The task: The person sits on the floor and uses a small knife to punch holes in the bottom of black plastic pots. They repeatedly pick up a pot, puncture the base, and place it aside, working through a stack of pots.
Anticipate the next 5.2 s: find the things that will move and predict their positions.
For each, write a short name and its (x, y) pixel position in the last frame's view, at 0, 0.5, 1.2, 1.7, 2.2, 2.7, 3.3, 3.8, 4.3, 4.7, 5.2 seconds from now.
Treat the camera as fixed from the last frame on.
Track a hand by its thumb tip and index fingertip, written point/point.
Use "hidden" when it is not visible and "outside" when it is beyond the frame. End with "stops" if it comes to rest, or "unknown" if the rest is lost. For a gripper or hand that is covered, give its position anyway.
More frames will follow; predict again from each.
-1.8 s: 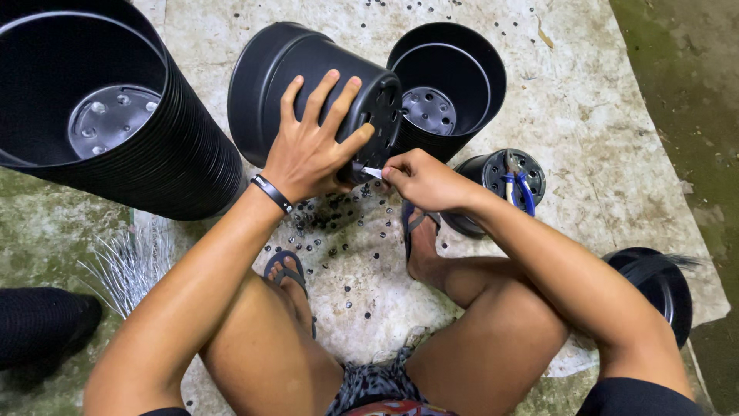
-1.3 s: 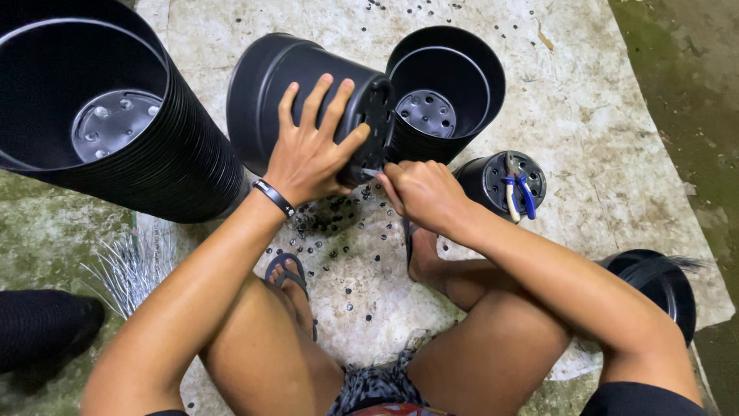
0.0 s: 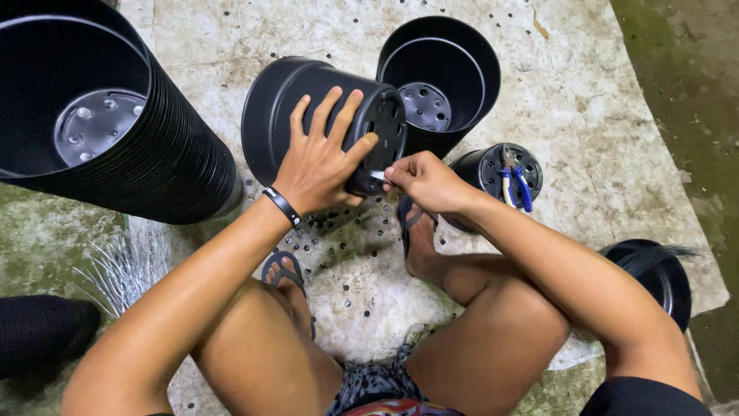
small knife: (383, 177) (382, 172) (384, 171) (440, 107) (438, 90) (435, 83) (431, 75) (403, 86) (469, 35) (433, 86) (401, 132)
black plastic pot: (323, 125) (320, 140) (314, 109) (343, 107) (346, 103) (447, 18) (438, 88) (446, 74) stops
black plastic pot: (67, 89) (67, 89) (67, 89) (67, 89) (67, 89) (67, 89) outside outside (359, 42) (339, 145) (347, 158)
left hand: (357, 202)/(373, 138) (359, 198)/(364, 127) (349, 194)/(361, 124) (366, 159)/(315, 81) (365, 186)/(308, 95) (190, 118)/(122, 83) (85, 74)/(71, 77) outside (295, 126)/(293, 125) (323, 179)/(229, 57) (353, 233)/(324, 91)
right hand: (385, 170)/(384, 190) (391, 178)/(393, 155) (385, 166)/(393, 202) (418, 103)/(408, 119) (404, 80)/(390, 76) (475, 42)/(516, 31) (416, 95)/(425, 69) (388, 86)/(383, 85) (444, 101)/(410, 29) (397, 203)/(411, 80) (390, 222)/(396, 127)

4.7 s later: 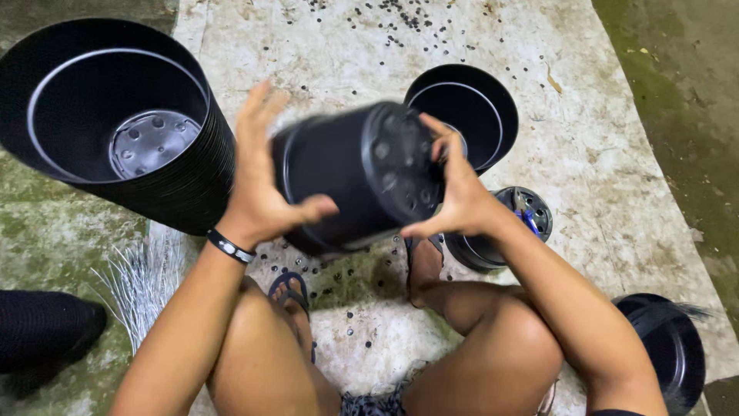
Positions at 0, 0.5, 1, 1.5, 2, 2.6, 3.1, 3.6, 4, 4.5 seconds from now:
small knife: (450, 130) (416, 169) (421, 153) (406, 167) (397, 167) (395, 179) (390, 185) (394, 176) (395, 177) (391, 183)
black plastic pot: (358, 176) (364, 188) (357, 185) (337, 169) (332, 163) (329, 151) (334, 164) (334, 180) (332, 184) (328, 177)
left hand: (341, 206)/(270, 91) (363, 260)/(349, 126) (367, 243)/(354, 133) (355, 238)/(359, 137) (352, 235)/(370, 146) (346, 225)/(375, 151) (344, 237)/(377, 162) (352, 244)/(373, 152) (352, 245)/(371, 154) (346, 240)/(370, 156)
right hand: (408, 235)/(430, 123) (399, 253)/(412, 163) (402, 200)/(420, 143) (416, 179)/(416, 167) (410, 184)/(406, 156) (396, 183)/(395, 181) (396, 183)/(396, 203) (396, 186)/(400, 173) (390, 180)/(406, 173) (389, 173)/(391, 207)

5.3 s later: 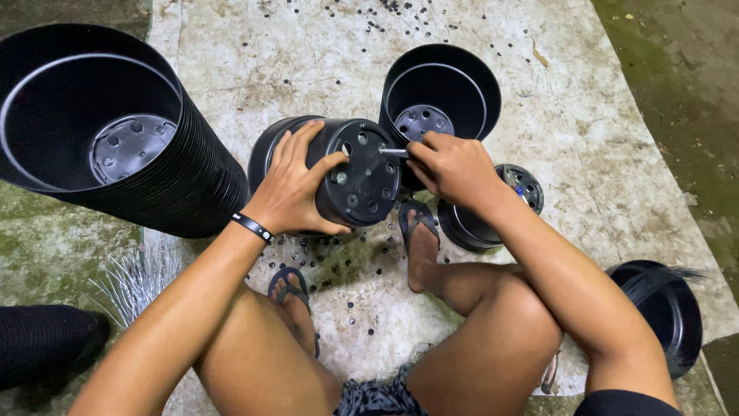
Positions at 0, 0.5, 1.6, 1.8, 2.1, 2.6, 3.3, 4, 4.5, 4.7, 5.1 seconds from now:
small knife: (401, 153) (394, 152) (390, 158) (393, 155) (394, 157) (399, 157) (402, 169) (384, 171) (387, 176) (387, 167) (388, 177)
black plastic pot: (328, 173) (321, 173) (313, 147) (315, 144) (315, 149) (321, 158) (316, 160) (307, 153) (301, 132) (299, 131) (303, 142)
left hand: (346, 231)/(345, 155) (338, 235)/(348, 166) (337, 213)/(356, 179) (336, 222)/(357, 175) (335, 229)/(360, 174) (334, 235)/(360, 183) (338, 215)/(325, 142) (335, 218)/(335, 155) (338, 204)/(342, 160) (338, 205)/(340, 154) (339, 208)/(347, 168)
right hand: (412, 164)/(415, 153) (396, 161)/(407, 148) (386, 145)/(395, 171) (387, 151)/(395, 173) (392, 164)/(407, 162) (393, 150)/(397, 185) (408, 175)/(412, 168) (407, 183)/(405, 172) (381, 166)/(383, 190) (396, 180)/(396, 174) (384, 184)/(390, 189)

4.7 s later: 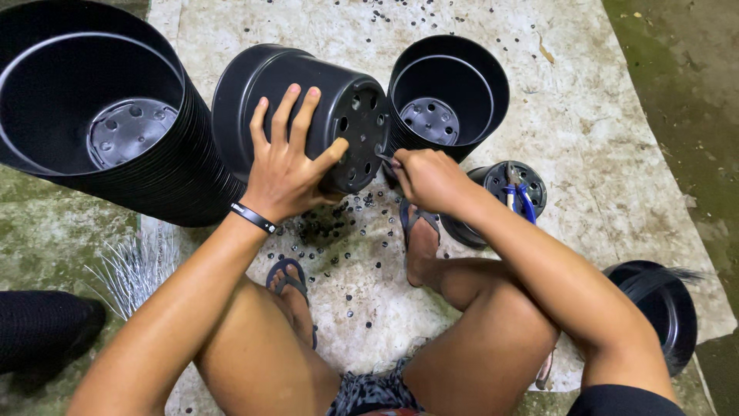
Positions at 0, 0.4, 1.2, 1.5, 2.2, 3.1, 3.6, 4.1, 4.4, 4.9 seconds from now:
small knife: (390, 161) (391, 171) (394, 162) (389, 155) (395, 174) (372, 188) (375, 178) (373, 182) (369, 172) (371, 171)
black plastic pot: (303, 120) (304, 132) (306, 136) (305, 132) (308, 140) (318, 154) (315, 143) (309, 144) (298, 118) (299, 121)
left hand: (340, 198)/(344, 146) (340, 201)/(350, 160) (345, 208)/(351, 143) (338, 207)/(350, 146) (345, 197)/(333, 126) (344, 216)/(353, 150) (348, 211)/(361, 146) (344, 209)/(354, 145) (334, 165)/(359, 142) (340, 179)/(354, 147)
right hand: (399, 174)/(399, 168) (387, 178)/(392, 182) (396, 170)/(398, 160) (391, 161)/(407, 159) (398, 184)/(402, 175) (379, 196)/(391, 190) (377, 181)/(394, 186) (379, 185)/(390, 174) (369, 177)/(384, 182) (382, 181)/(391, 180)

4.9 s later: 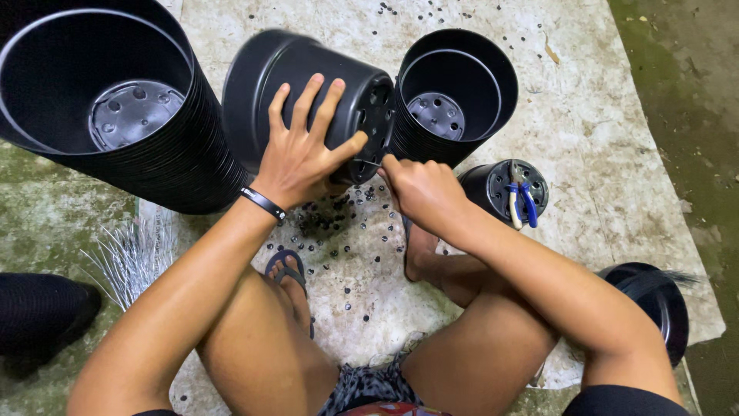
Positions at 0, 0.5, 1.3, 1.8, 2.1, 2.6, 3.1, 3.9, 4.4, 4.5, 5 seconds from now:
small knife: (375, 164) (429, 122) (461, 86) (443, 97) (453, 80) (476, 85) (407, 130) (397, 153) (385, 163) (381, 163) (371, 161)
black plastic pot: (308, 109) (330, 109) (490, 58) (464, 82) stops
black plastic pot: (89, 74) (89, 74) (95, 73) (81, 43) (249, 23) (368, 73) (363, 153) (338, 163) (331, 162) (332, 164) (333, 171)
left hand: (343, 172)/(360, 139) (354, 173)/(310, 81) (165, 140)/(135, 144) (28, 67)/(41, 107) (186, 74)/(200, 110) (321, 144)/(296, 100) (354, 215)/(317, 83) (359, 220)/(350, 112) (357, 222)/(353, 115) (356, 224)/(355, 116) (356, 227)/(356, 121)
right hand: (386, 174)/(396, 174) (415, 132)/(420, 151) (471, 93)/(483, 78) (441, 105)/(452, 98) (431, 76)/(422, 88) (426, 115)/(436, 59) (386, 206)/(405, 133) (404, 159)/(414, 149) (393, 171)/(398, 157) (394, 173)/(395, 158) (401, 178)/(381, 151)

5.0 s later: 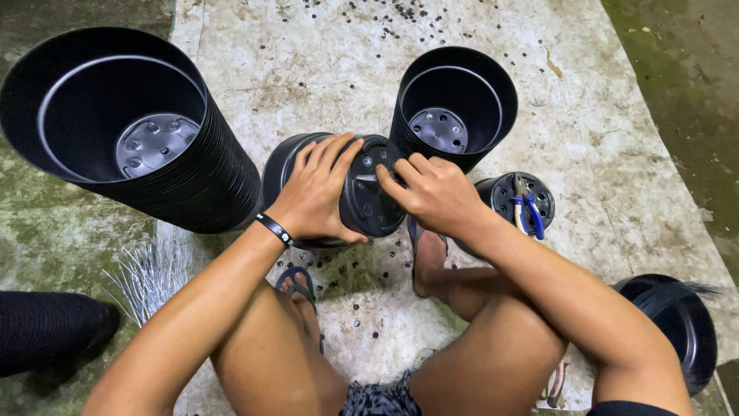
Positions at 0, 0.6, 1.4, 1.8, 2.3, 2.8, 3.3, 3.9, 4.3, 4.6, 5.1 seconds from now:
small knife: (374, 178) (374, 181) (375, 189) (400, 151) (397, 154) (399, 165) (401, 166) (394, 171) (393, 170) (410, 157) (410, 170)
black plastic pot: (336, 188) (314, 144) (319, 150) (329, 177) (328, 175) (322, 160) (324, 152) (322, 163) (323, 167) (326, 172) (328, 171)
left hand: (362, 242)/(359, 140) (345, 217)/(366, 138) (343, 226)/(355, 135) (350, 236)/(340, 131) (351, 241)/(358, 145) (340, 241)/(370, 156) (340, 234)/(372, 156) (333, 245)/(361, 161) (338, 243)/(363, 159) (347, 234)/(344, 145) (345, 230)/(336, 168)
right hand: (403, 193)/(383, 168) (380, 180)/(386, 190) (379, 184)/(383, 203) (411, 163)/(408, 149) (415, 161)/(408, 144) (400, 162)/(408, 187) (400, 161)/(412, 187) (397, 169)/(405, 178) (396, 173)/(401, 183) (412, 155)/(411, 168) (423, 181)/(424, 171)

